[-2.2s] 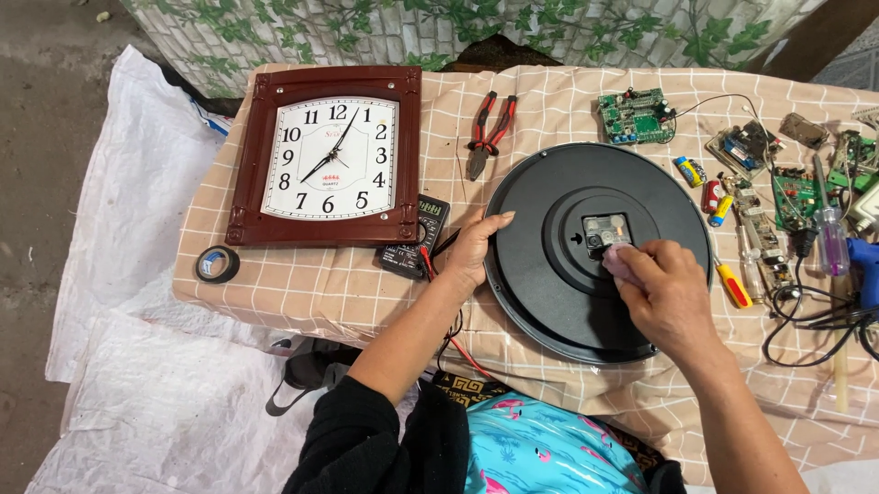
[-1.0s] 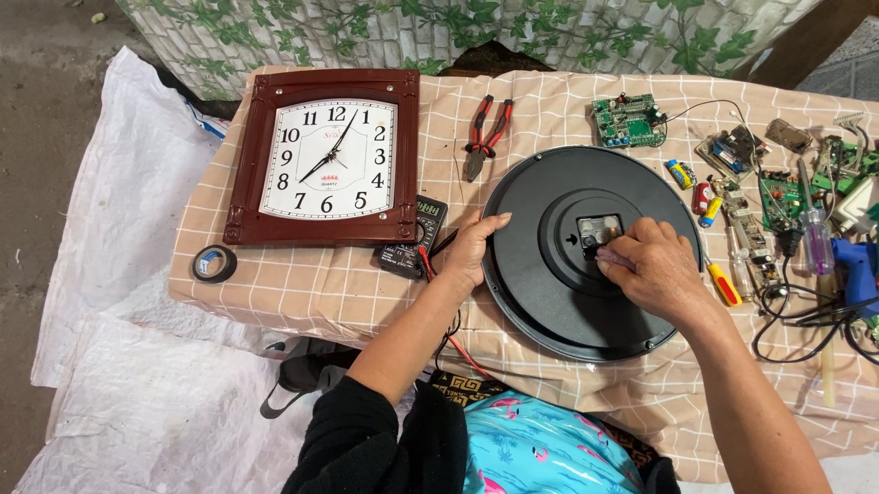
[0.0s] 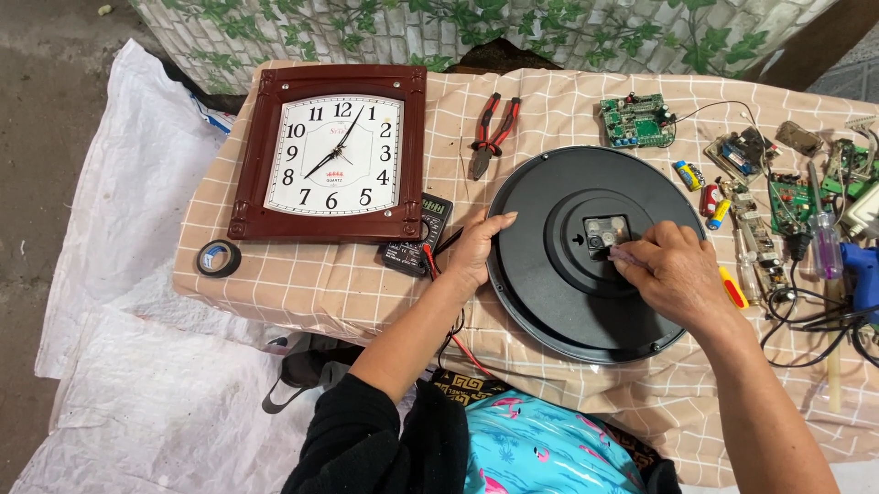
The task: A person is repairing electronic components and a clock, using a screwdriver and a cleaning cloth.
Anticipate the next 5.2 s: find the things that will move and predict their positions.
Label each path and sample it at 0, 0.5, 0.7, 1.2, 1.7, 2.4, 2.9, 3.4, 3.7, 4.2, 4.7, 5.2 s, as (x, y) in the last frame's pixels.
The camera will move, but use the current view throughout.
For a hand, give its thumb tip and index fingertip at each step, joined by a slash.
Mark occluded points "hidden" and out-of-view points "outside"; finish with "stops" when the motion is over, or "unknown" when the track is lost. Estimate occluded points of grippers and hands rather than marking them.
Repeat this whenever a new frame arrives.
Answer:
small pink cleaning cloth: (624, 255) (640, 252) (701, 241) (613, 258) (611, 257) (618, 254) (610, 253) (600, 254) (588, 254) (616, 226) (573, 252) (628, 207)
right hand: (617, 264)/(617, 252) (641, 254)/(648, 257) (690, 239)/(703, 242) (622, 274)/(605, 251) (626, 267)/(606, 252) (628, 268)/(625, 253) (601, 263)/(612, 255) (591, 265)/(599, 256) (584, 266)/(589, 251) (612, 236)/(621, 224) (573, 266)/(572, 255) (617, 224)/(624, 206)

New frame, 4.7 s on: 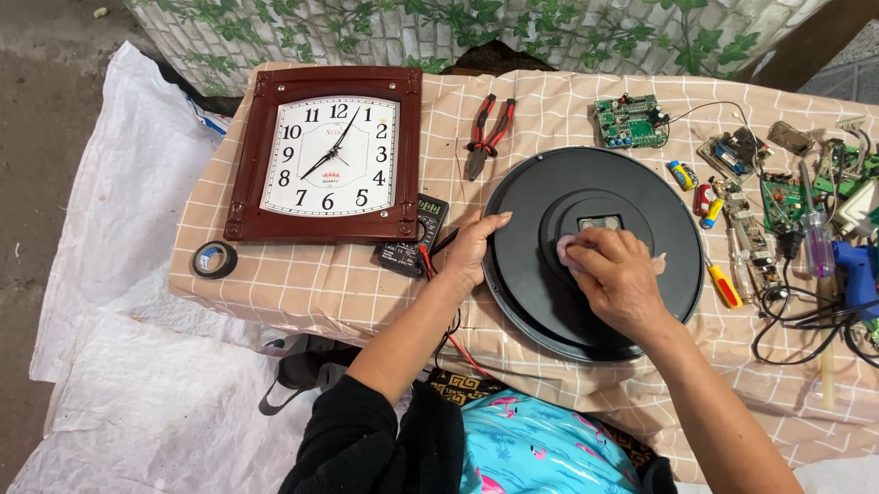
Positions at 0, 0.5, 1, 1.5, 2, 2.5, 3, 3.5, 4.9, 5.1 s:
small pink cleaning cloth: (569, 251) (623, 207) (564, 233) (603, 220) (635, 207) (650, 247) (638, 274) (590, 282) (622, 222) (580, 205)
right hand: (569, 265)/(567, 254) (612, 223)/(619, 205) (565, 250)/(564, 234) (609, 236)/(595, 223) (641, 216)/(632, 199) (650, 259)/(645, 250) (640, 290)/(638, 281) (599, 303)/(587, 279) (628, 238)/(626, 220) (589, 226)/(585, 205)

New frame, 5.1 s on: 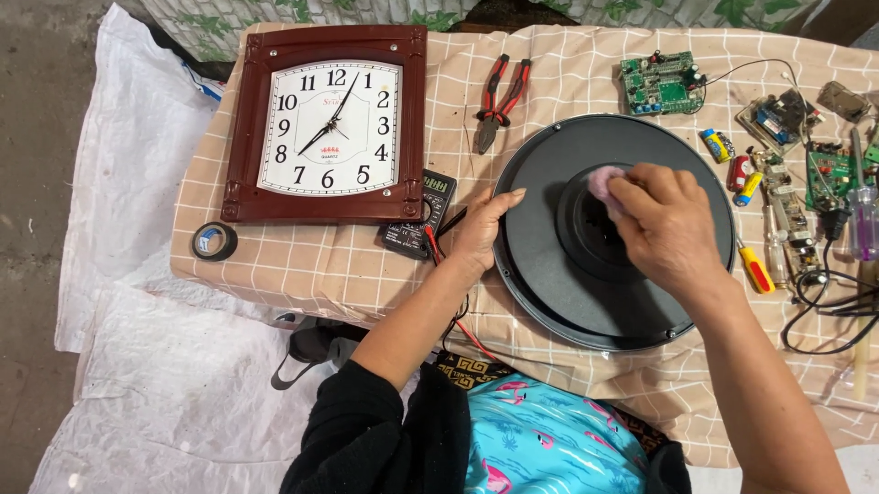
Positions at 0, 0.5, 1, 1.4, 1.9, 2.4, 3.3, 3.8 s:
small pink cleaning cloth: (604, 185) (598, 170) (640, 168) (654, 177) (661, 183) (662, 184) (655, 179) (614, 168)
left hand: (518, 194)/(502, 190) (516, 196)/(510, 195) (523, 195)/(517, 188) (522, 196)/(516, 187) (523, 195)/(513, 188) (523, 195)/(518, 186) stops
right hand: (614, 209)/(610, 185) (615, 187)/(604, 167) (647, 179)/(636, 164) (657, 190)/(658, 180) (665, 195)/(670, 191) (668, 201)/(673, 192) (659, 196)/(659, 179) (624, 180)/(612, 161)

